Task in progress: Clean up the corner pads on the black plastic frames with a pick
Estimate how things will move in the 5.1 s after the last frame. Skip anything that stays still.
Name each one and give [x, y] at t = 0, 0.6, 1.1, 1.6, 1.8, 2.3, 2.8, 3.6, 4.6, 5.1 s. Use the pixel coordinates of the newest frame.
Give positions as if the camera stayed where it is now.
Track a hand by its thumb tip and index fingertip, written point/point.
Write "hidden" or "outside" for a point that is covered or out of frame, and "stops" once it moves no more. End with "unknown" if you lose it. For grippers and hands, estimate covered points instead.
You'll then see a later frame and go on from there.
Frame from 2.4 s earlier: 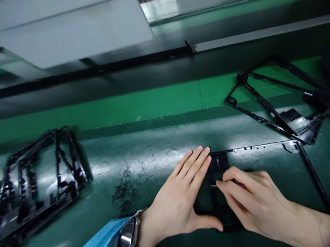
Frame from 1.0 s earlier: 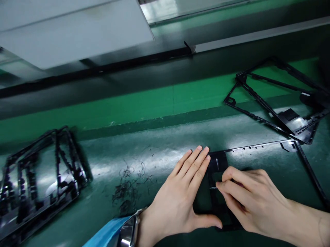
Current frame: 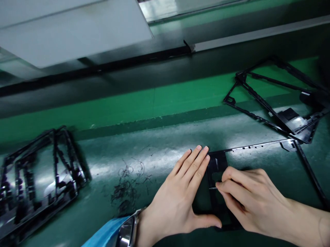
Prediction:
pink-handled metal pick: [228, 186] [229, 187] [228, 187] [229, 188] [228, 186] [228, 186] [227, 187] [218, 188] [220, 194] [224, 192]
left hand: [223, 231]/[212, 156] [223, 230]/[211, 157] [223, 230]/[211, 156] [222, 232]/[211, 157] [223, 232]/[211, 156] [223, 230]/[211, 156] [223, 233]/[211, 156] [225, 224]/[213, 156] stops
right hand: [226, 189]/[218, 192] [226, 190]/[223, 199] [227, 190]/[223, 199] [226, 191]/[223, 200] [227, 189]/[223, 197] [225, 188]/[220, 194] [227, 191]/[222, 193] [219, 184]/[217, 192] [223, 190]/[220, 200] [227, 195]/[226, 204]

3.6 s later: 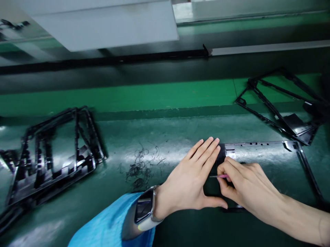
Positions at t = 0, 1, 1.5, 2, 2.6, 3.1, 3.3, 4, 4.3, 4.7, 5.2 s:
pink-handled metal pick: [224, 176] [227, 180] [230, 180] [235, 182] [238, 171] [237, 159] [231, 155] [228, 154] [228, 154] [230, 154] [224, 172]
left hand: [229, 208]/[224, 147] [230, 209]/[223, 146] [230, 209]/[224, 147] [230, 214]/[224, 147] [225, 206]/[225, 164] [215, 175]/[217, 179] [215, 177]/[218, 180] [210, 181]/[214, 192] [212, 186]/[212, 198] [199, 171]/[193, 179] [218, 199]/[216, 154]
right hand: [225, 173]/[224, 180] [229, 178]/[227, 185] [233, 183]/[232, 189] [236, 190]/[240, 193] [234, 190]/[235, 184] [227, 167]/[228, 167] [229, 153]/[220, 142] [226, 150]/[223, 141] [225, 150]/[224, 141] [229, 151]/[224, 141] [223, 173]/[221, 177]

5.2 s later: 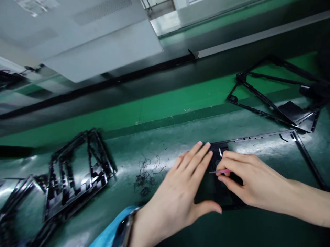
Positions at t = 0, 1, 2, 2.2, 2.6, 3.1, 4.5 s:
pink-handled metal pick: [223, 172] [220, 178] [222, 178] [221, 179] [225, 175] [223, 177] [222, 178]
left hand: [220, 199]/[213, 155] [231, 211]/[216, 151] stops
right hand: [222, 173]/[221, 177] [221, 174]/[221, 181] [223, 173]/[224, 181] [221, 174]/[223, 183] [227, 173]/[228, 179] [223, 173]/[224, 179] [224, 174]/[225, 182]

